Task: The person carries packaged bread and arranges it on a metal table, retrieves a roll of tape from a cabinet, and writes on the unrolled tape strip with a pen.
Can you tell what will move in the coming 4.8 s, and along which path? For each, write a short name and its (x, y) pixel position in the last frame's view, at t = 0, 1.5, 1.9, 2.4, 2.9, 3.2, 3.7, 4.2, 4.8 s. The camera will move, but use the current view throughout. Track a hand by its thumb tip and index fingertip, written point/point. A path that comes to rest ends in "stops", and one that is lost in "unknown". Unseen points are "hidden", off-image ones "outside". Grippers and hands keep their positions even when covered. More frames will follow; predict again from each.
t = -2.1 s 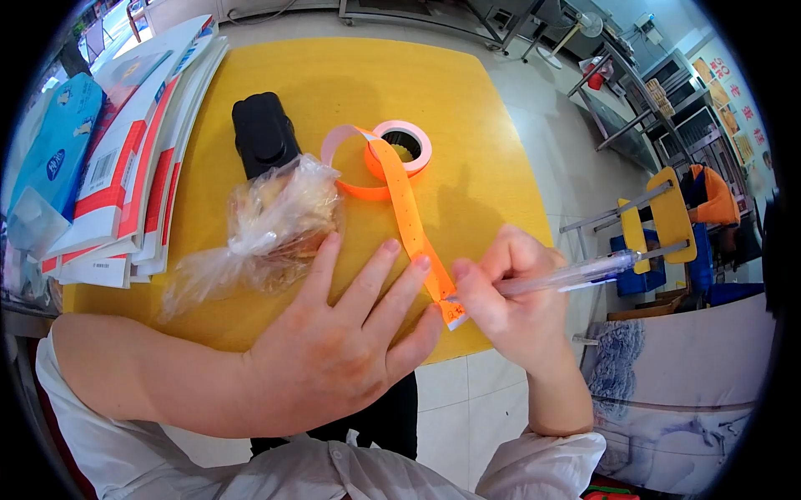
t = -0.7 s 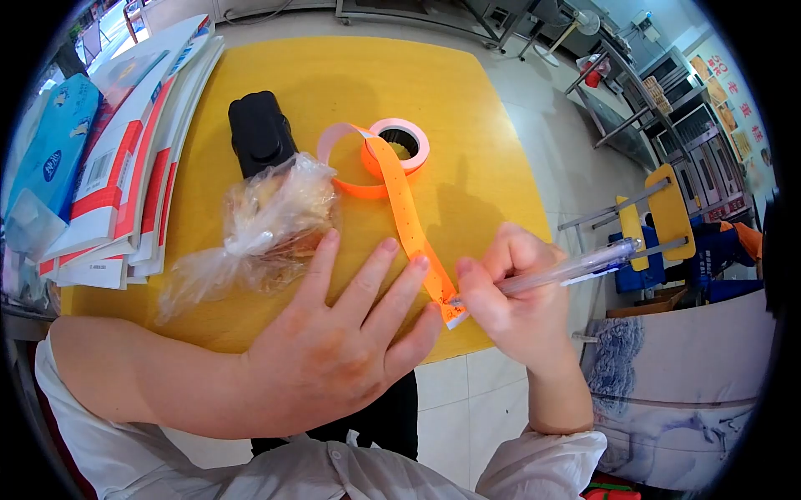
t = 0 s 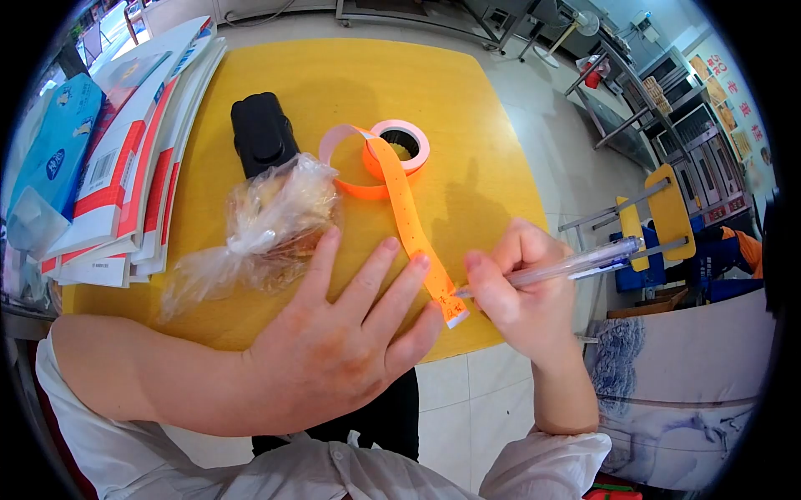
clear ballpoint pen: (552, 270) (555, 266) (553, 268) (571, 238) (540, 247) (535, 250) (534, 259) stops
right hand: (466, 259)/(508, 282) (471, 257)/(511, 280) (472, 258)/(513, 282) (521, 208)/(533, 239) (453, 241)/(504, 264) (450, 243)/(496, 270) (446, 246)/(493, 273) (450, 250)/(495, 276) (452, 253)/(495, 275)

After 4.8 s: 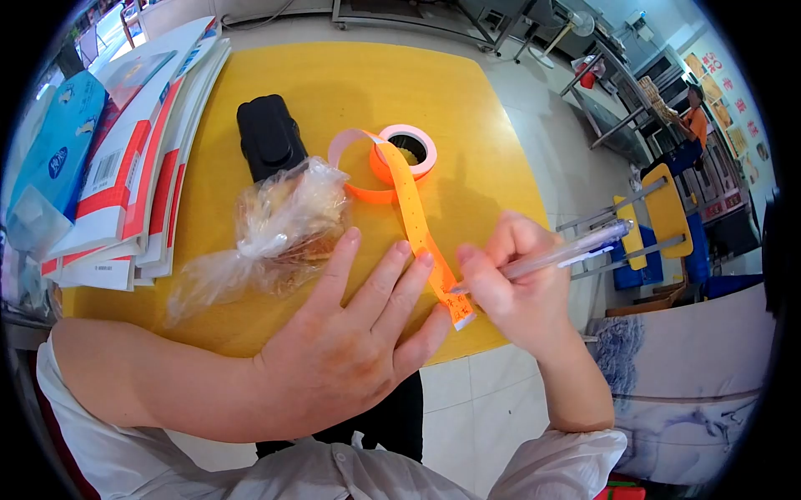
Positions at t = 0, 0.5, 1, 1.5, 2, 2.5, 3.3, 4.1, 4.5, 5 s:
clear ballpoint pen: (543, 259) (547, 253) (549, 256) (531, 220) (531, 230) (562, 228) (528, 243) (533, 241) (534, 241) (539, 239)
right hand: (463, 253)/(504, 274) (466, 247)/(508, 272) (471, 247)/(512, 272) (452, 220)/(499, 245) (451, 227)/(497, 253) (501, 198)/(525, 228) (442, 237)/(491, 263) (447, 239)/(494, 262) (448, 238)/(491, 263) (455, 234)/(497, 260)

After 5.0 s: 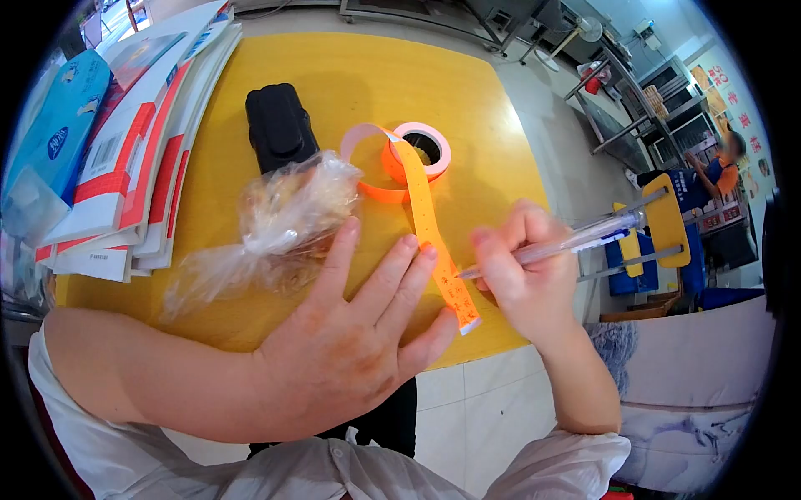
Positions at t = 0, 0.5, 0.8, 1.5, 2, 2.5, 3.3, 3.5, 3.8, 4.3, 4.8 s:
clear ballpoint pen: (553, 246) (549, 245) (547, 245) (553, 244) (573, 213) (583, 233) (555, 273) (546, 242) (543, 253) stops
left hand: (405, 349)/(448, 309) (405, 348)/(443, 312) (405, 347)/(444, 311) (405, 350)/(443, 313) (403, 346)/(440, 303) (395, 391)/(432, 319) (400, 375)/(440, 288) (397, 368)/(434, 290) (405, 333)/(427, 291) (408, 319)/(428, 294) unknown
right hand: (471, 237)/(510, 264) (465, 238)/(510, 265) (468, 233)/(511, 262) (474, 233)/(514, 261) (581, 168)/(544, 220) (562, 183)/(521, 204) (489, 253)/(507, 257) (479, 236)/(499, 249) (476, 234)/(509, 254) (468, 236)/(504, 253) (467, 237)/(507, 256)

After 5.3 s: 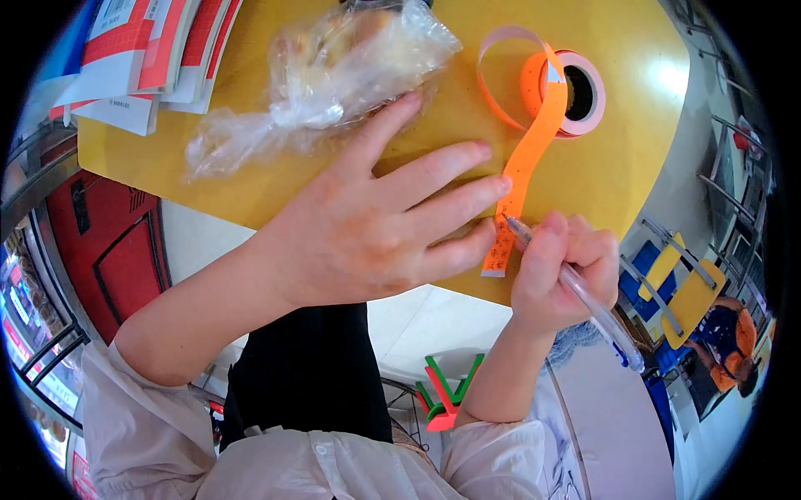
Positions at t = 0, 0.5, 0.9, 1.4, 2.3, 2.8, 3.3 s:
clear ballpoint pen: (577, 287) (644, 281) (639, 291) (590, 284) (590, 286) (619, 311) (503, 384)
left hand: (434, 237)/(468, 231) (419, 248)/(477, 230) (400, 252)/(467, 229) (400, 253)/(475, 234) (397, 252)/(480, 228) (397, 274)/(492, 240) (559, 101)/(611, 63)
right hand: (545, 209)/(557, 259) (667, 274)/(635, 298) (663, 258)/(634, 282) (557, 205)/(564, 252) (552, 205)/(562, 253) (639, 278)/(607, 296) (504, 371)/(564, 329)

